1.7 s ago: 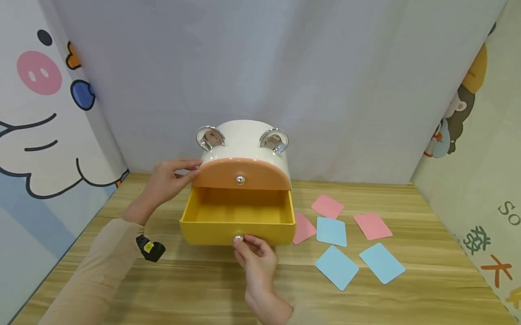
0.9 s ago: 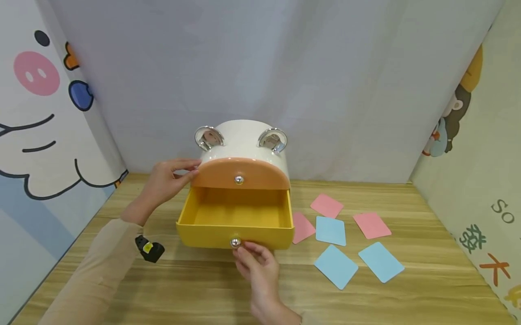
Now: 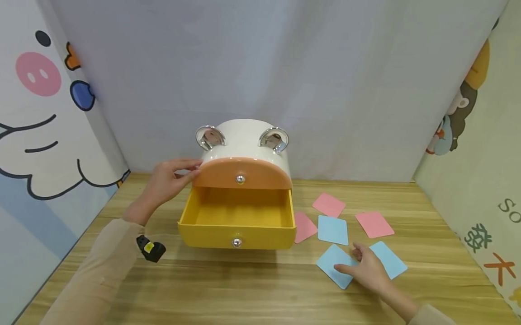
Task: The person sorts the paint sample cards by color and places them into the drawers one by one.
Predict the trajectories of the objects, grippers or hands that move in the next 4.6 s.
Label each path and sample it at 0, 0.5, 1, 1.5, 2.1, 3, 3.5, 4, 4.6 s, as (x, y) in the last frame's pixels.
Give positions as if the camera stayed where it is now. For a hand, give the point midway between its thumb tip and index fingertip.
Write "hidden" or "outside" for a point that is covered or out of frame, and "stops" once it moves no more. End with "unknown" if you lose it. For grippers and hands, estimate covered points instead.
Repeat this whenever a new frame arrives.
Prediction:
blue paint sample card: (338, 266) (337, 265) (337, 265) (337, 238) (315, 186) (244, 208) (230, 211) (228, 214) (224, 215)
right hand: (336, 248) (331, 262) (337, 252) (338, 225) (317, 178) (249, 194) (235, 198) (234, 204) (232, 206)

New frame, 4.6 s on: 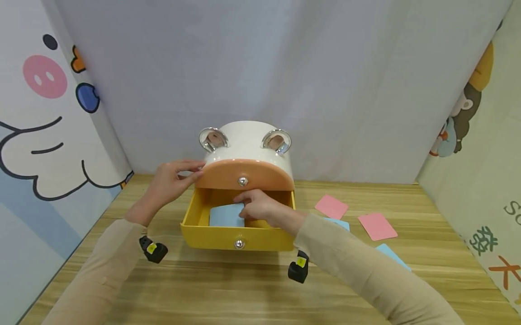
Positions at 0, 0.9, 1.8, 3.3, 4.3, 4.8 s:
blue paint sample card: (392, 255) (392, 255) (385, 262) (374, 265) (338, 198) (281, 198)
right hand: (235, 207) (305, 185) (377, 253) (374, 247) (340, 184) (290, 183)

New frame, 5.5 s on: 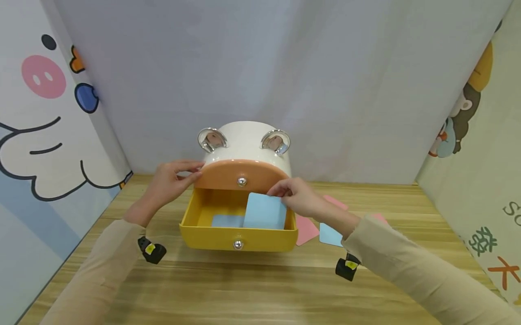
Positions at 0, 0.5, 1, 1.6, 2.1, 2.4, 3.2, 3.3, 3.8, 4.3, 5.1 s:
blue paint sample card: (331, 235) (331, 235) (331, 235) (331, 235) (335, 232) (334, 233) (339, 224) (339, 217) (330, 191) (290, 199) (259, 209)
right hand: (273, 197) (271, 200) (277, 195) (321, 203) (330, 227) (330, 229) (334, 220) (335, 214) (326, 191) (291, 198) (262, 209)

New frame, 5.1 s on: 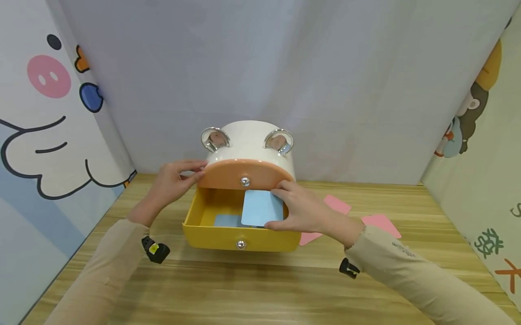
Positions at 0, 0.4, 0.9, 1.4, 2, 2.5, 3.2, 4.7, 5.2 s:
yellow drawer: (243, 223) (243, 223) (243, 223) (243, 223) (243, 223) (243, 223) (242, 222) (245, 206) (246, 201)
blue paint sample card: (262, 209) (254, 221) (254, 221) (254, 221) (254, 221) (254, 221) (254, 221) hidden hidden
right hand: (265, 209) (265, 206) (268, 206) (257, 230) (248, 248) (243, 246) (242, 241) (247, 211) (247, 203)

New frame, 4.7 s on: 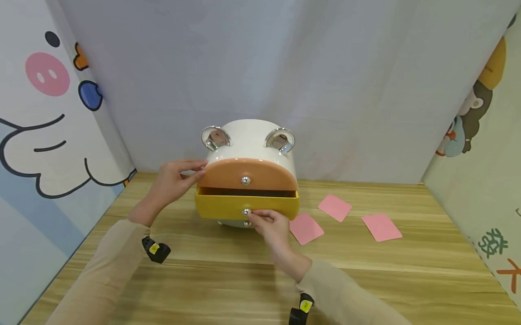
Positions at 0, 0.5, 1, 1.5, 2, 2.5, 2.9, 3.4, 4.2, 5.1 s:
gray-green drawer: (240, 224) (240, 224) (240, 224) (240, 224) (240, 224) (247, 220) (248, 220) (247, 221) (246, 228) (245, 239)
right hand: (247, 210) (248, 203) (248, 202) (253, 215) (249, 222) (245, 219) (246, 219) (246, 221) (244, 235) (241, 257)

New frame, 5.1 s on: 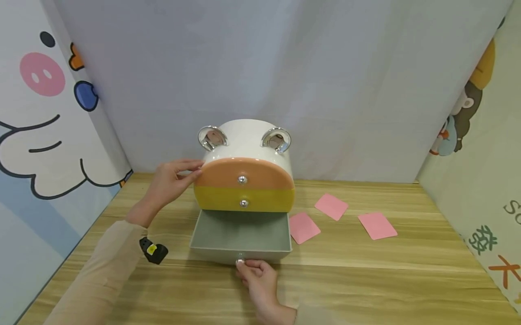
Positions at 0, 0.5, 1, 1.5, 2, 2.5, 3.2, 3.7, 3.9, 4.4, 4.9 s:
pink paint sample card: (304, 227) (304, 227) (304, 227) (304, 227) (304, 227) (304, 227) (299, 225) (307, 219) (314, 214) (315, 214) (272, 231)
right hand: (239, 256) (239, 259) (240, 262) (248, 265) (286, 252) (301, 221) (297, 228) (306, 217) (314, 212) (312, 213) (273, 227)

